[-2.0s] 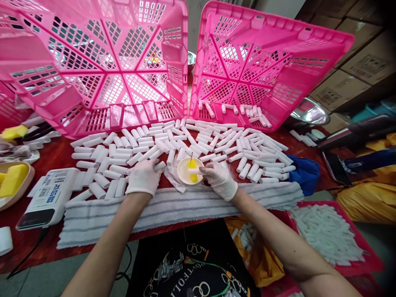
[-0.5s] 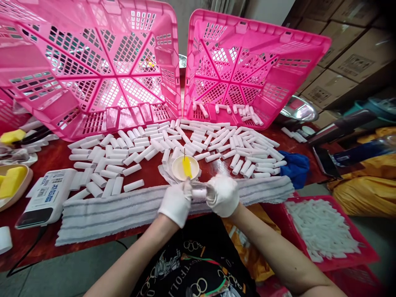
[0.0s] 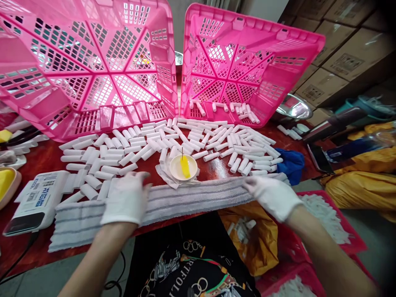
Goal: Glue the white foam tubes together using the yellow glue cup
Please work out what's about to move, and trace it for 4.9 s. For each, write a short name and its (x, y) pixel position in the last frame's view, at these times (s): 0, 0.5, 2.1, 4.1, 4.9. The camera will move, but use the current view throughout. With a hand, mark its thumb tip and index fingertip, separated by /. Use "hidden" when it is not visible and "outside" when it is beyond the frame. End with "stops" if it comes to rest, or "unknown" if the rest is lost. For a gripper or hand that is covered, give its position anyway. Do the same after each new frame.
white foam tube: hidden (153, 174) (163, 175) hidden hidden
white foam tube: hidden hidden hidden (209, 154) (190, 168)
white foam tube: hidden hidden hidden (159, 169) (168, 166)
left hand: (155, 182)/(151, 177) (158, 175)/(157, 169) (171, 176)/(167, 171) (164, 167)/(161, 161) (172, 165)/(168, 162)

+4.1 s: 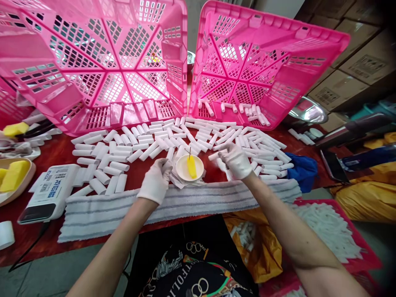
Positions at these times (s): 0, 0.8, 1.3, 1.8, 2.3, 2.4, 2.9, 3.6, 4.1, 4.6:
white foam tube: (217, 155) (196, 168) (197, 171) (200, 178) (210, 201) (212, 202) hidden hidden hidden hidden
white foam tube: (166, 167) (174, 165) (174, 165) (175, 176) (197, 201) (201, 202) hidden hidden hidden hidden
white foam tube: hidden hidden hidden hidden hidden hidden hidden (163, 164) (170, 162) (172, 162)
left hand: (171, 166)/(167, 160) (178, 165)/(174, 161) (179, 166)/(175, 161) (183, 177)/(179, 170) (193, 185)/(197, 199) (197, 188)/(201, 198) (132, 183)/(120, 178) (165, 164)/(164, 159) (173, 163)/(170, 158) (176, 164)/(172, 159)
right hand: (215, 153)/(214, 152) (198, 170)/(198, 167) (201, 175)/(198, 167) (205, 177)/(205, 174) (208, 193)/(213, 200) (216, 189)/(214, 199) unknown

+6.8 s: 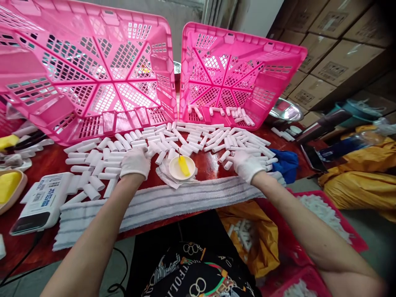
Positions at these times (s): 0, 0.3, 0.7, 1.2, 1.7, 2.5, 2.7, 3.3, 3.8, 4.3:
white foam tube: hidden (218, 150) (189, 159) (207, 154) (215, 158) (227, 164) stops
white foam tube: hidden hidden hidden hidden hidden (189, 163) (189, 163) (190, 170) (191, 171) (196, 171)
white foam tube: hidden hidden (156, 164) (152, 170) (163, 168) (167, 163) (168, 163) (169, 164) (169, 164) (174, 175)
left hand: (152, 154)/(147, 150) (156, 162)/(150, 160) (156, 167)/(158, 161) (158, 170)/(153, 163) (166, 171)/(165, 162) (169, 163)/(165, 159) (172, 163)/(169, 157) (172, 165)/(170, 159) (173, 165)/(171, 160) (182, 176)/(178, 170)
right hand: (226, 162)/(226, 157) (218, 156)/(218, 156) (197, 157)/(192, 156) (207, 151)/(206, 151) unknown

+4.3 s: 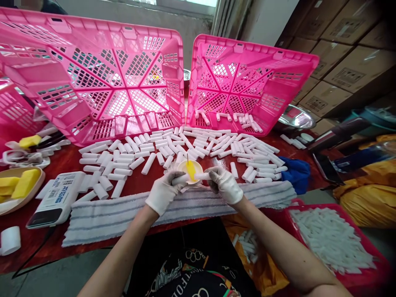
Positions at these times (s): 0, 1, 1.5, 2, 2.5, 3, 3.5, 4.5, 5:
thin glue stick: (187, 157) (187, 157) (190, 162) (201, 161) (203, 163) (195, 169) (200, 170) (190, 160) (193, 157)

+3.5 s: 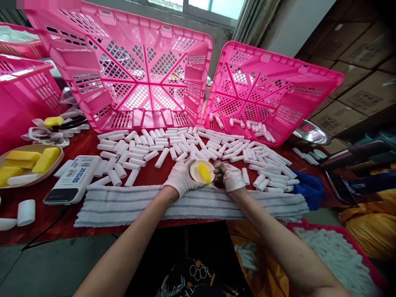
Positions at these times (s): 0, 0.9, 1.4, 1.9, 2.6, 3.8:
thin glue stick: (214, 171) (206, 159) (208, 156) stops
orange woven sack: (259, 261) (259, 261) (259, 261) (259, 261) (259, 261) (268, 260)
white foam tube: hidden hidden hidden (166, 156) (238, 218) hidden
left hand: (205, 184)/(196, 160) (208, 183)/(198, 161) (187, 162)/(185, 154) (165, 163)/(162, 155) (239, 219)/(233, 215) unknown
right hand: (220, 163)/(217, 167) (204, 152)/(203, 157) (247, 176)/(244, 175) unknown

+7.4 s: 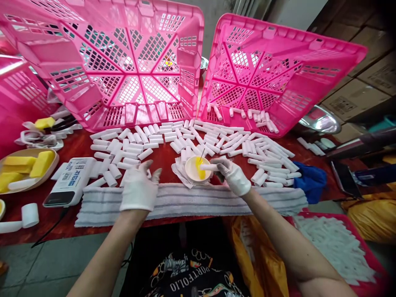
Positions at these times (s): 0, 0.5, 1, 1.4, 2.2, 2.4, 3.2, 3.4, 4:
white foam tube: (209, 167) (204, 168) (204, 173) (202, 178) (221, 180) (219, 182) hidden hidden hidden
white foam tube: (147, 172) (148, 168) (162, 169) (175, 171) (196, 174) (206, 184) hidden hidden hidden
right hand: (218, 164)/(211, 163) (210, 168)/(207, 164) (208, 175)/(206, 170) (207, 180)/(206, 176) (228, 174)/(224, 174) (224, 175)/(223, 177) unknown

